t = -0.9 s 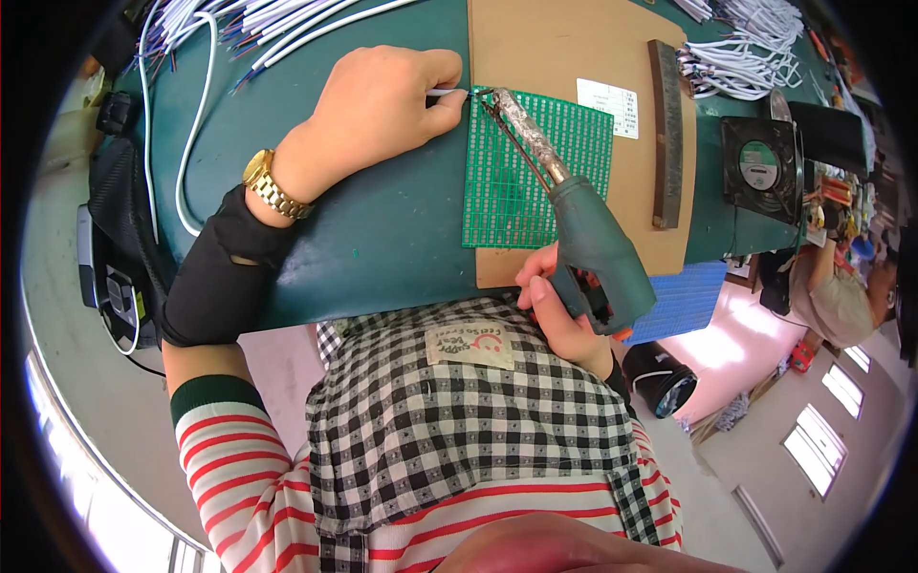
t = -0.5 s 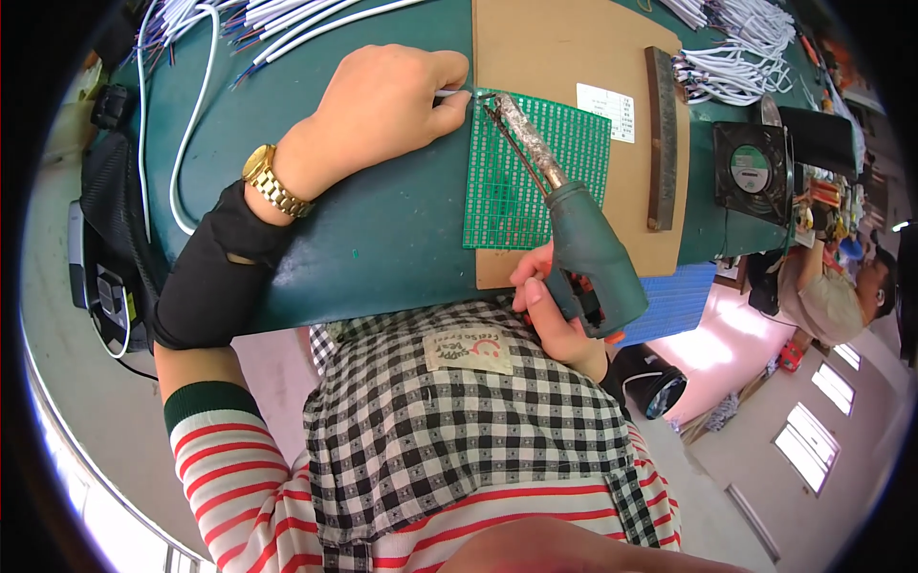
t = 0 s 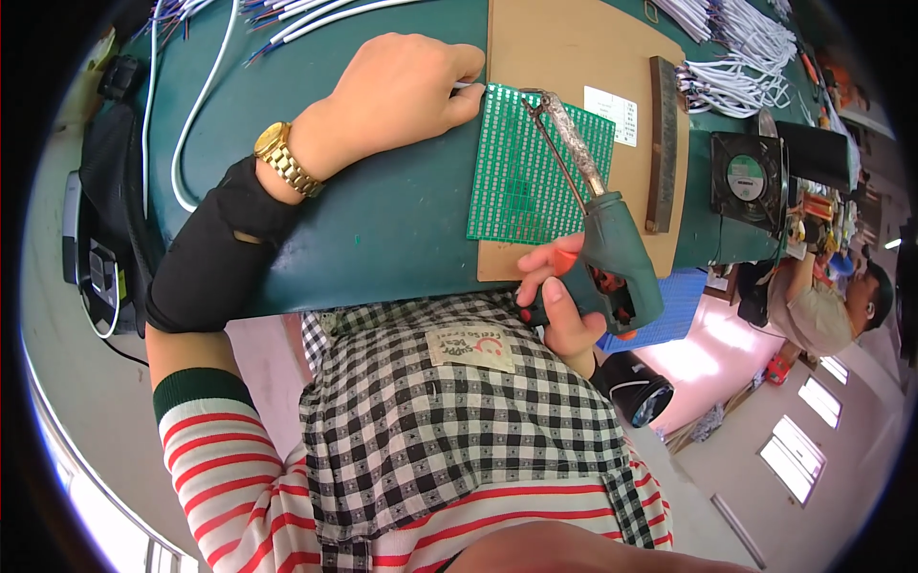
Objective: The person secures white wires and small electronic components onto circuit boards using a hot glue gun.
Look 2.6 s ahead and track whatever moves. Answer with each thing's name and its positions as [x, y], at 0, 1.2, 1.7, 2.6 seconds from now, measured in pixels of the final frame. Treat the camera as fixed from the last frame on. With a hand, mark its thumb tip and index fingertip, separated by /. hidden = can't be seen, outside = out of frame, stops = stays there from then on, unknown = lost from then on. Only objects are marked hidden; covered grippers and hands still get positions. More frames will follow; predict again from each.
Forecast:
dark green gun-shaped tool with metal tip: [608, 229] [643, 163] [647, 183] [653, 188]
long white wire: [185, 205] [177, 228] stops
left hand: [471, 88]/[455, 79] [473, 59]/[441, 36] outside [148, 181]/[156, 158]
right hand: [547, 280]/[559, 236] [615, 189]/[613, 155] [619, 203]/[612, 169] [641, 199]/[627, 169]

